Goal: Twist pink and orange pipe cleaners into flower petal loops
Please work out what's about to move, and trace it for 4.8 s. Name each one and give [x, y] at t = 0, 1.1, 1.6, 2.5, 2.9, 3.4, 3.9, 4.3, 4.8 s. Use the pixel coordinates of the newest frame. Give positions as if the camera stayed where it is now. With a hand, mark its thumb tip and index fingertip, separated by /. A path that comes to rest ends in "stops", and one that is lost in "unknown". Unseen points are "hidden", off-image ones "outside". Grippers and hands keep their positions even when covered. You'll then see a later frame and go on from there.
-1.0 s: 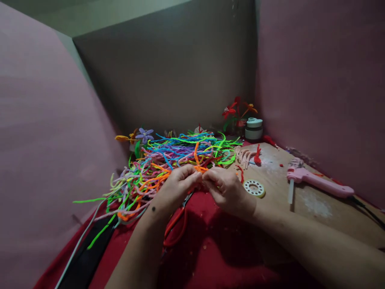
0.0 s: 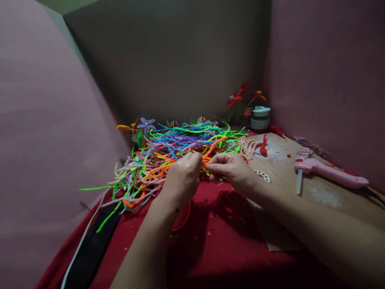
orange pipe cleaner flower piece: [206, 161] [204, 164] [205, 163] [204, 162] [202, 163] [209, 146] [207, 147] [203, 151] [201, 152]
scissors with red and yellow handles: [186, 210] [186, 210] [186, 210] [186, 210] [186, 210] [185, 202] [175, 210] [189, 187] [191, 184]
left hand: [201, 165]/[201, 170] [200, 160]/[199, 168] [198, 159]/[200, 163] [197, 159]/[198, 164] [199, 157]/[201, 155] [174, 213]/[176, 207] [165, 227]/[171, 204] [175, 200]/[181, 180] [176, 195]/[180, 179]
right hand: [204, 165]/[211, 170] [209, 163]/[208, 167] [211, 170]/[210, 168] [208, 168]/[209, 167] [209, 167]/[211, 167] [221, 156]/[222, 150] [218, 154]/[219, 153] [215, 156]/[216, 155] [215, 159]/[213, 159]

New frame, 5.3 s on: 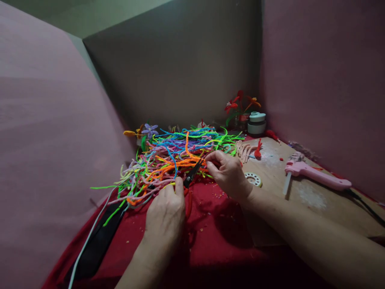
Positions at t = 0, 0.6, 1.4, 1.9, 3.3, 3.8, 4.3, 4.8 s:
orange pipe cleaner flower piece: [195, 157] [195, 159] [193, 161] [192, 163] [191, 164] [189, 164] [190, 156] [195, 146]
scissors with red and yellow handles: [186, 185] [184, 185] [183, 187] [181, 190] [169, 167] [167, 169] [166, 170] [193, 177]
left hand: [173, 197]/[178, 180] [178, 197]/[183, 182] [169, 199]/[177, 180] [165, 205]/[175, 183] [193, 161]/[182, 154] [186, 161]/[177, 148] [183, 163]/[179, 161] [185, 188]/[188, 173]
right hand: [210, 163]/[205, 164] [208, 163]/[205, 165] [203, 164]/[205, 165] [202, 167]/[205, 168] [199, 165]/[202, 168] [198, 173]/[198, 171] [203, 163]/[203, 163] [210, 155]/[210, 156]

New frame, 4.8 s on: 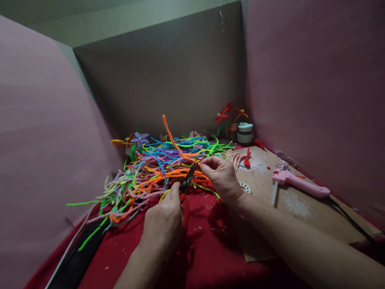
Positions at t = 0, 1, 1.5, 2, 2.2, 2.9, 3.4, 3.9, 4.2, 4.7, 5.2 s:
orange pipe cleaner flower piece: [185, 157] [184, 160] [182, 164] [180, 166] [181, 165] [178, 169] [178, 171] [177, 172] [178, 171] [186, 161] [183, 168]
scissors with red and yellow handles: [183, 189] [183, 191] [181, 194] [179, 196] [177, 195] [176, 198] [176, 199] [177, 200] [176, 201] [178, 216] [177, 214]
left hand: [175, 201]/[178, 184] [169, 204]/[176, 192] [166, 208]/[173, 192] [164, 210]/[172, 195] [165, 210]/[171, 196] [161, 211]/[169, 194] [160, 213]/[169, 193] [162, 216]/[171, 195] [160, 217]/[170, 197] [175, 214]/[176, 209] [181, 163]/[185, 163]
right hand: [200, 165]/[200, 167] [198, 169]/[197, 170] [200, 171]/[197, 174] [199, 172]/[196, 175] [199, 173]/[196, 176] [198, 174]/[195, 178] [197, 173]/[195, 180] [196, 175]/[195, 181] [198, 174]/[196, 180] [198, 164]/[201, 166] [195, 172]/[196, 172]

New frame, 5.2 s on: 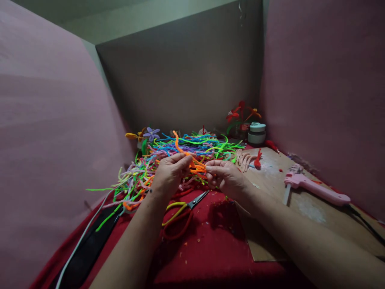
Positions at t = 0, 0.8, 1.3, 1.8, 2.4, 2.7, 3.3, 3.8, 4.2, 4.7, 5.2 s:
scissors with red and yellow handles: [186, 209] [186, 209] [186, 209] [186, 209] [189, 209] [182, 211] [187, 195] [186, 193] [187, 192] [187, 194] [185, 196]
left hand: [193, 158]/[196, 159] [193, 161]/[190, 167] [191, 161]/[191, 162] [189, 164]/[191, 160] [180, 217]/[184, 217] [172, 225]/[178, 210] [171, 209]/[179, 188] [171, 209]/[177, 188] [172, 209]/[177, 188] [171, 212]/[178, 190] [170, 213]/[177, 194]
right hand: [206, 168]/[207, 168] [202, 174]/[202, 172] [203, 174]/[205, 173] [204, 175]/[204, 176] [206, 168]/[206, 168] [206, 167]/[208, 167] [205, 171]/[205, 170] [204, 173]/[204, 171] stops

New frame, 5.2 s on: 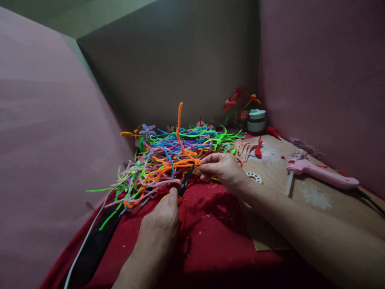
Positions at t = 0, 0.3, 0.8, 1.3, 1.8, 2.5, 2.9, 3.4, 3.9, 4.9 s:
orange pipe cleaner flower piece: [188, 153] [184, 155] [184, 159] [183, 162] [182, 163] [193, 150] [187, 160] [187, 165] [189, 169] [196, 167]
scissors with red and yellow handles: [182, 191] [182, 192] [182, 193] [183, 193] [183, 194] [177, 201] [173, 205] stops
left hand: [169, 209]/[175, 189] [168, 209]/[176, 188] [166, 211]/[175, 190] [167, 212]/[176, 192] [167, 213]/[175, 194] [169, 212]/[177, 206] [184, 162]/[184, 153] [187, 156]/[182, 160] [192, 163]/[190, 165] [196, 163]/[197, 162]
right hand: [198, 168]/[201, 165] [200, 170]/[200, 167] [201, 171]/[199, 171] [203, 171]/[200, 173] [203, 170]/[200, 173] [201, 163]/[203, 163] [197, 168]/[201, 169] [194, 173]/[197, 178] [192, 171]/[192, 179] [193, 171]/[202, 177]

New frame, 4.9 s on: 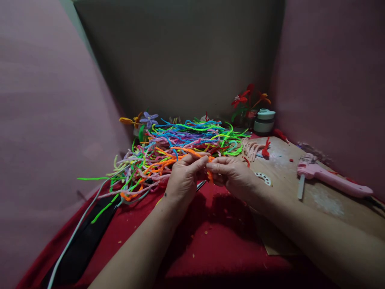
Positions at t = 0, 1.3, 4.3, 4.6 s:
orange pipe cleaner flower piece: [208, 161] [209, 158] [204, 173] [205, 172]
left hand: [209, 157]/[209, 157] [204, 161]/[206, 158] [209, 166]/[206, 171] [208, 165]/[208, 171]
right hand: [206, 165]/[214, 173] [210, 162]/[212, 164] unknown

